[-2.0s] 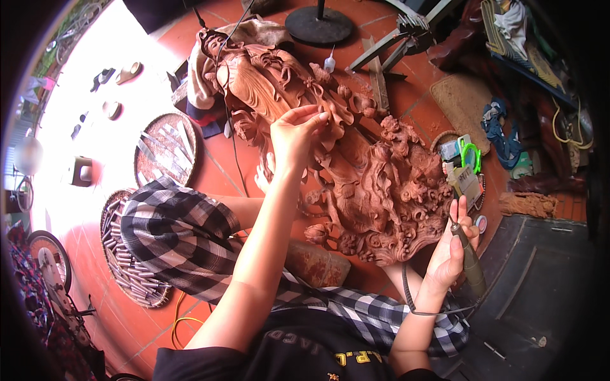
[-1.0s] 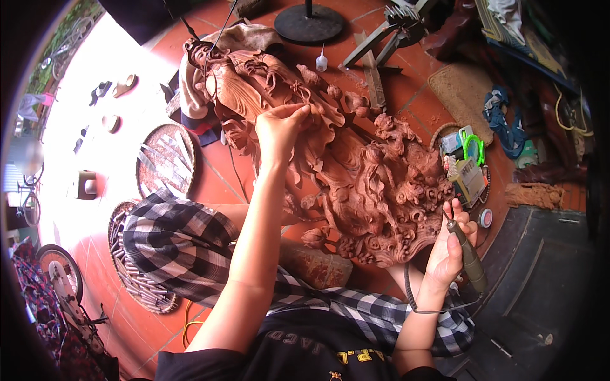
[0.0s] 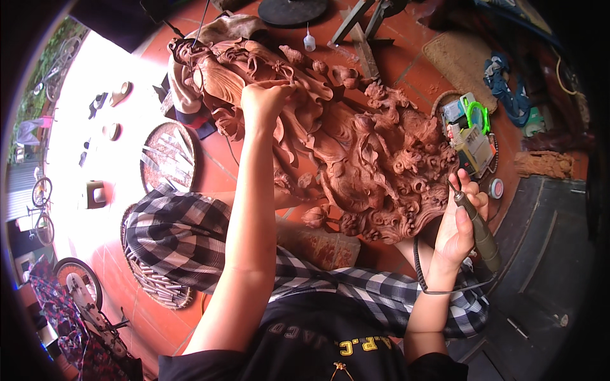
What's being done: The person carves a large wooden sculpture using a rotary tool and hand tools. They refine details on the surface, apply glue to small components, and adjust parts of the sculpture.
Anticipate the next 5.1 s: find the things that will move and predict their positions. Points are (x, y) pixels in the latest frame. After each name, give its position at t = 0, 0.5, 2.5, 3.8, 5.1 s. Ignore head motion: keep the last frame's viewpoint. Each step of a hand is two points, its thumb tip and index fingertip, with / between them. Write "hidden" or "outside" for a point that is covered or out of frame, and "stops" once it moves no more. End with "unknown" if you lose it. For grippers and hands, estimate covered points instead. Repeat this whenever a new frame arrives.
dark green rotary carving tool: (479, 231) (482, 235) (422, 258) (368, 195) (435, 101)
left hand: (289, 87)/(285, 84) (293, 89)/(289, 81) (391, 242)/(383, 244) (378, 199)/(369, 201) (301, 13)/(302, 20)
right hand: (460, 210)/(467, 197) (461, 211)/(470, 199) (427, 209)/(435, 213) (455, 160)/(456, 177) (427, 89)/(435, 97)

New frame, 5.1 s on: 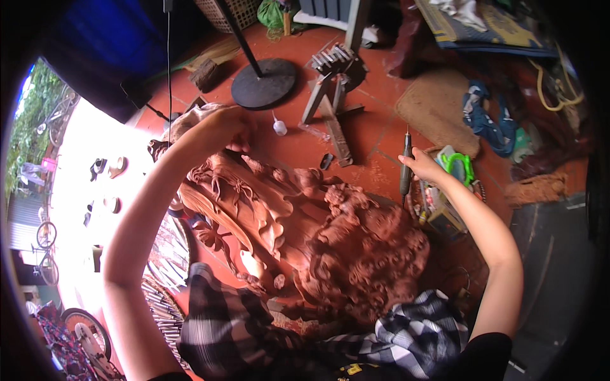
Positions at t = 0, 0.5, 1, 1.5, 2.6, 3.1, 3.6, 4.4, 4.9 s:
dark green rotary carving tool: (406, 166) (391, 177) (386, 178) (381, 172) (382, 172) (382, 172) (382, 172) hidden hidden
white glue bottle with long nozzle: (279, 127) (279, 127) (295, 122) (376, 142) (461, 272) (462, 279) hidden hidden hidden
small round jar with pink-labelled lid: (483, 234) (483, 234) (483, 234) (483, 234) (483, 234) (483, 234) (478, 227) (379, 166) (364, 167)
left hand: (248, 122)/(252, 127) (265, 117)/(262, 116) (271, 105)/(265, 106) (316, 115)/(312, 115) (444, 266)/(449, 266) (431, 280)/(439, 275) (434, 293)/(439, 279) (267, 202)/(250, 186) (271, 219)/(256, 219)
right hand: (396, 157)/(407, 161) (380, 170)/(392, 176) (374, 171)/(389, 173) (369, 178)/(384, 165) (419, 267)/(430, 260) (449, 275)/(451, 265) (476, 224)/(487, 213) (374, 176)/(374, 150) (269, 231)/(275, 220)

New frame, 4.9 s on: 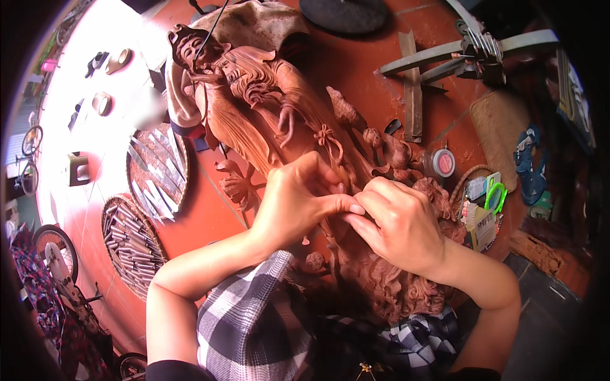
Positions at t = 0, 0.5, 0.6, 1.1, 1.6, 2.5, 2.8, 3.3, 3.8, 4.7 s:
tiny carved wooden piece: (347, 195) (337, 195) (340, 192) (340, 190) (332, 192) (329, 193) (328, 194) (336, 184) stops
left hand: (359, 201)/(331, 189) (318, 193)/(314, 180) (321, 190)/(316, 174) (326, 182)/(316, 167) (322, 183)/(315, 164) (317, 185)/(315, 170) (306, 197)/(309, 179) (329, 193)/(321, 185) (328, 186)/(320, 180) (332, 186)/(325, 183)
right hand: (355, 219)/(367, 207) (354, 194)/(364, 192) (352, 192)/(363, 191) (348, 195)/(362, 194) (339, 197)/(356, 198) (335, 197)/(353, 201) (335, 198)/(353, 200) (336, 204)/(351, 201) (342, 194)/(353, 195) (340, 197)/(354, 196)

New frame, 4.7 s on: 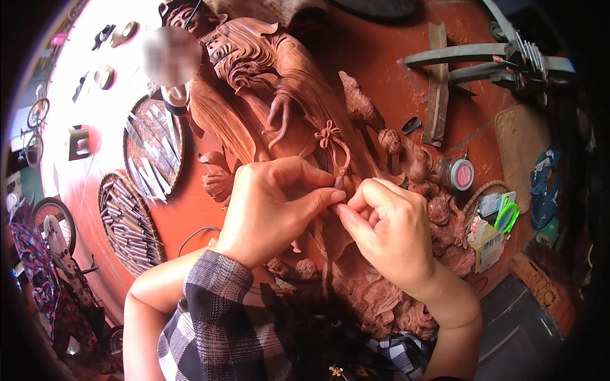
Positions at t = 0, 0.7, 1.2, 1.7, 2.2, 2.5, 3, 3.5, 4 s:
right hand: (342, 209)/(359, 211) (346, 220)/(356, 219) (346, 222)/(351, 216) (344, 214)/(355, 216) stops

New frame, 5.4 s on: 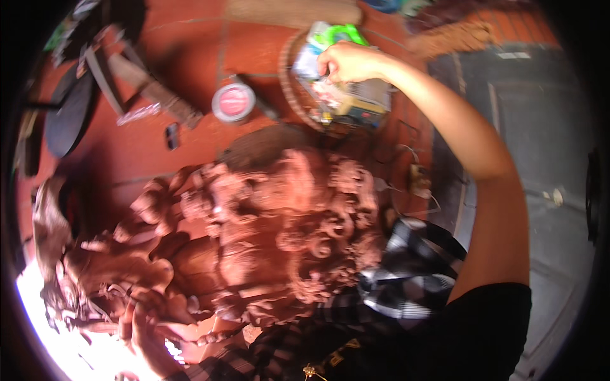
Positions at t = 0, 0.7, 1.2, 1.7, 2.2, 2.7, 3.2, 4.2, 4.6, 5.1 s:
white glue bottle with long nozzle: hidden hidden (280, 118) (117, 213) (122, 209) (129, 202) (130, 208) (130, 210) (121, 208) (127, 212)
tiny carved wooden piece: hidden (143, 281) (148, 285) (154, 289) (152, 289) stops
left hand: (134, 308)/(130, 299) (142, 293)/(141, 285) (152, 294)/(152, 287) (158, 300)/(156, 295) stops
right hand: (332, 84)/(328, 76) (388, 184)/(385, 169) (301, 146)/(257, 97) (128, 240)/(109, 203) (111, 227)/(123, 197) (109, 209)/(129, 188) (116, 227)/(134, 194) (119, 229)/(134, 193) (116, 234)/(124, 195) (137, 245)/(123, 204)

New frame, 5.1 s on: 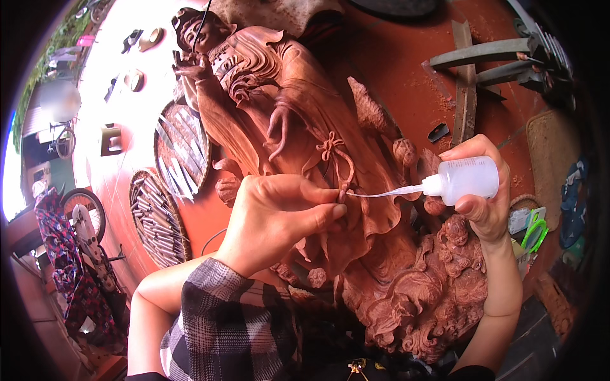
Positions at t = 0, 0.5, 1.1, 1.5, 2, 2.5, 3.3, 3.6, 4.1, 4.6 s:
white glue bottle with long nozzle: (465, 181) (463, 181) (468, 196) (468, 193) (468, 194) (468, 194) (483, 176) (484, 170) (486, 163) (495, 155)
tiny carved wooden piece: (342, 197) (343, 198) (343, 197) (343, 197) (343, 197) (343, 197) (342, 197) (336, 197) (334, 196) (323, 194)
left hand: (335, 211)/(335, 205) (336, 209)/(335, 205) (336, 210)/(335, 205) (339, 210)/(333, 202) (336, 208)/(335, 204) (336, 209)/(335, 205) (336, 209)/(334, 205) (333, 210)/(329, 203) (329, 208)/(326, 201) (322, 205)/(318, 200)
right hand: (448, 208)/(447, 155) (449, 210)/(446, 158) (449, 236)/(454, 164) (442, 234)/(452, 166) (442, 233)/(451, 167) (440, 233)/(451, 166) (493, 197)/(465, 143) (500, 188)/(462, 138) (503, 180)/(464, 135) (491, 174)/(496, 119)

